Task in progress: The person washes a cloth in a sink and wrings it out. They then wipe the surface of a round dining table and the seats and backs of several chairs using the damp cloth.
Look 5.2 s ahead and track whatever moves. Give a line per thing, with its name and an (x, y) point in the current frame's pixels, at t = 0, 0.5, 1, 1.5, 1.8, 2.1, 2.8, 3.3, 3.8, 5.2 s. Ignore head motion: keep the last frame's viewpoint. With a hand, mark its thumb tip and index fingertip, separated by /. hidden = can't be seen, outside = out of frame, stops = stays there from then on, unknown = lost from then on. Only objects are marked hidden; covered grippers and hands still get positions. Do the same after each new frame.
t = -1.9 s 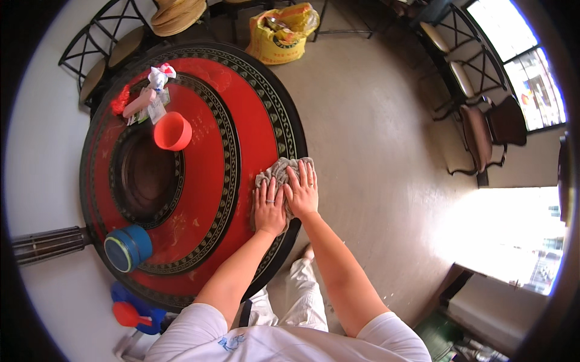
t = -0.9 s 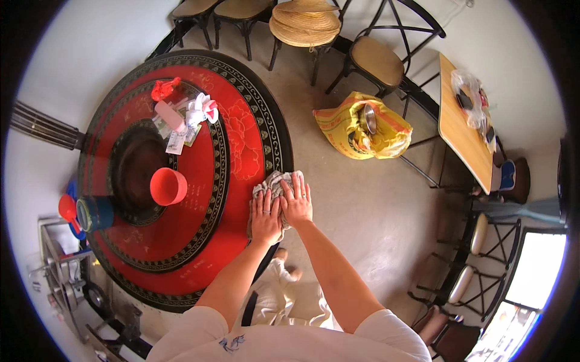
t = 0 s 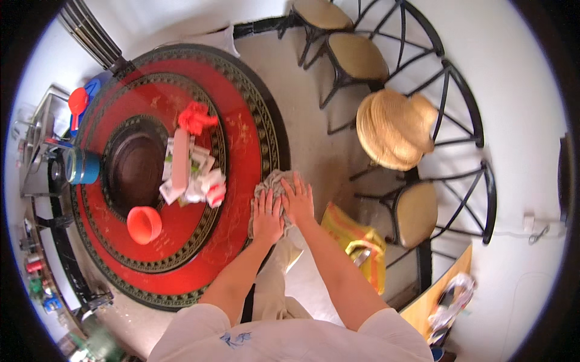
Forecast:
grey cloth: (274, 192) (273, 144) (317, 94) (353, 58) (352, 57) (350, 59) (373, 58) (343, 57) (372, 65) (344, 53)
left hand: (282, 217)/(278, 196) (284, 165)/(278, 148) (309, 94)/(315, 87) (346, 52)/(357, 53) (346, 52)/(357, 54) (346, 61)/(356, 60) (376, 57)/(380, 54) (337, 56)/(344, 54) (371, 68)/(382, 71) (339, 52)/(347, 51)
right hand: (283, 196)/(283, 178) (283, 148)/(282, 134) (320, 91)/(325, 90) (352, 64)/(365, 64) (346, 61)/(361, 62) (343, 65)/(355, 70) (379, 58)/(382, 60) (343, 58)/(351, 59) (374, 70)/(383, 74) (344, 58)/(350, 55)

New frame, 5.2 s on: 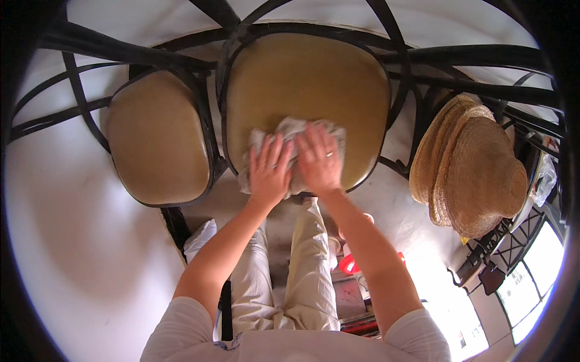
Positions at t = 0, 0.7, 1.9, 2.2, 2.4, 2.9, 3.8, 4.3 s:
grey cloth: (293, 154) (285, 146) (218, 181) (174, 136) (161, 101) (146, 156) (187, 159) (193, 174)
left hand: (291, 167)/(289, 143) (278, 156)/(282, 133) (216, 198)/(212, 182) (176, 145)/(165, 120) (161, 103)/(151, 81) (146, 163)/(131, 153) (187, 171)/(184, 149) (197, 188)/(205, 173)
right hand: (302, 154)/(298, 135) (291, 148)/(290, 126) (224, 192)/(221, 172) (181, 135)/(179, 111) (167, 90)/(169, 69) (148, 160)/(140, 141) (197, 162)/(195, 142) (206, 188)/(216, 175)

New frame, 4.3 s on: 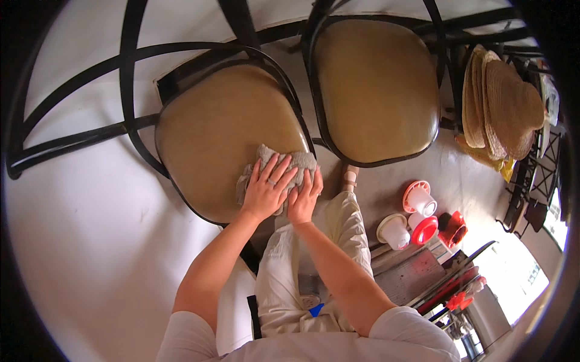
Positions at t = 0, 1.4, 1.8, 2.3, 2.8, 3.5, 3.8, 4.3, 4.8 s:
grey cloth: (279, 176) (399, 126) (387, 154) hidden hidden hidden hidden hidden hidden
left hand: (286, 189)/(295, 169) (397, 144)/(406, 124) (382, 166)/(385, 153) unknown
right hand: (294, 187)/(305, 170) (405, 129)/(413, 118) (392, 158)/(397, 151) unknown

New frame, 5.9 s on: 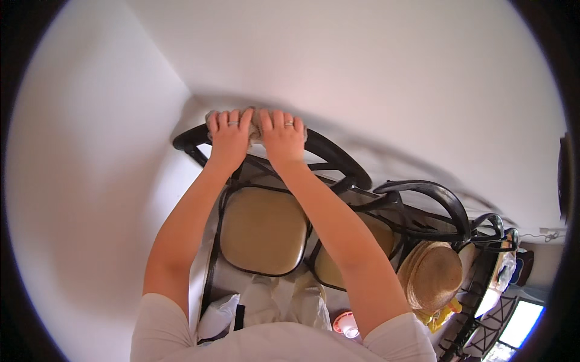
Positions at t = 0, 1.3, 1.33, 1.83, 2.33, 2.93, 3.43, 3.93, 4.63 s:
grey cloth: (256, 125) (323, 189) (322, 190) (231, 146) (284, 162) (213, 163) (231, 177) (254, 213) (276, 224)
left hand: (244, 133)/(250, 109) (319, 209)/(316, 200) (317, 209)/(314, 200) (255, 157)/(234, 147) (303, 178)/(296, 167) (230, 179)/(213, 168) (241, 186)/(226, 176) (262, 225)/(252, 209) (279, 241)/(281, 224)
right hand: (271, 129)/(267, 110) (322, 204)/(314, 194) (321, 204)/(314, 195) (242, 156)/(225, 153) (298, 175)/(285, 165) (238, 172)/(216, 169) (241, 190)/(229, 184) (264, 225)/(255, 205) (283, 242)/(285, 224)

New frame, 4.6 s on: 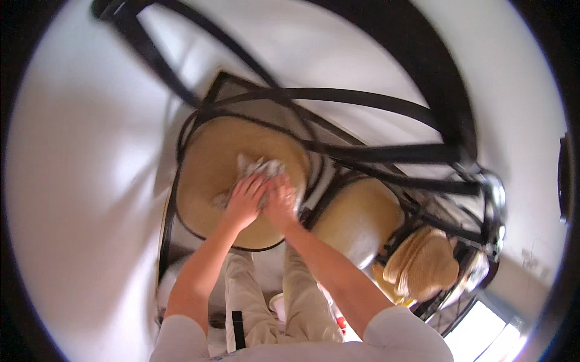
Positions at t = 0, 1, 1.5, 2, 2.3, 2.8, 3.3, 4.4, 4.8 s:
grey cloth: (257, 179) (435, 176) (448, 198) (368, 169) (370, 190) (450, 190) (437, 164) (477, 229) (419, 213)
left hand: (261, 203)/(265, 180) (418, 211)/(437, 183) (436, 209)/(449, 207) (359, 168)/(358, 155) (360, 199)/(364, 181) (440, 192)/(451, 191) (425, 185)/(437, 185) (463, 239)/(478, 234) (403, 221)/(419, 216)
right hand: (264, 204)/(271, 180) (421, 201)/(442, 181) (441, 229)/(446, 197) (371, 183)/(385, 171) (373, 195)/(381, 185) (434, 196)/(449, 194) (413, 175)/(432, 172) (461, 240)/(476, 238) (410, 220)/(425, 220)

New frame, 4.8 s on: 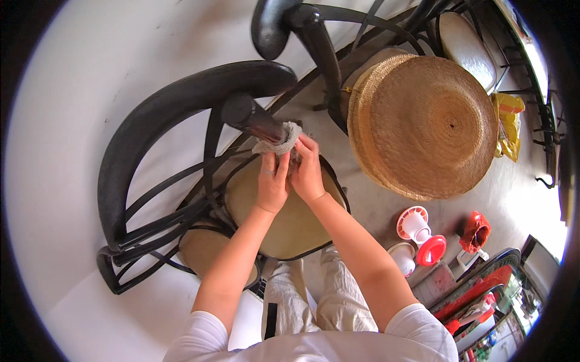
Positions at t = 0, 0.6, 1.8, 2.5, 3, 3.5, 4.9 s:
grey cloth: (285, 141) (323, 179) (461, 201) (447, 129) (451, 144) (362, 205) (411, 128)
stack of straw hats: (426, 127) (426, 127) (426, 127) (399, 139) (406, 163) (303, 232) (363, 165)
left hand: (286, 168)/(286, 147) (326, 194)/(329, 177) (402, 205)/(385, 183) (355, 145)/(323, 139) (363, 174)/(339, 170) (264, 244)/(247, 234) (410, 143)/(409, 124)
right hand: (291, 157)/(295, 139) (334, 191)/(336, 176) (470, 199)/(474, 185) (439, 135)/(440, 108) (443, 151)/(440, 129) (351, 221)/(370, 184) (416, 138)/(417, 117)

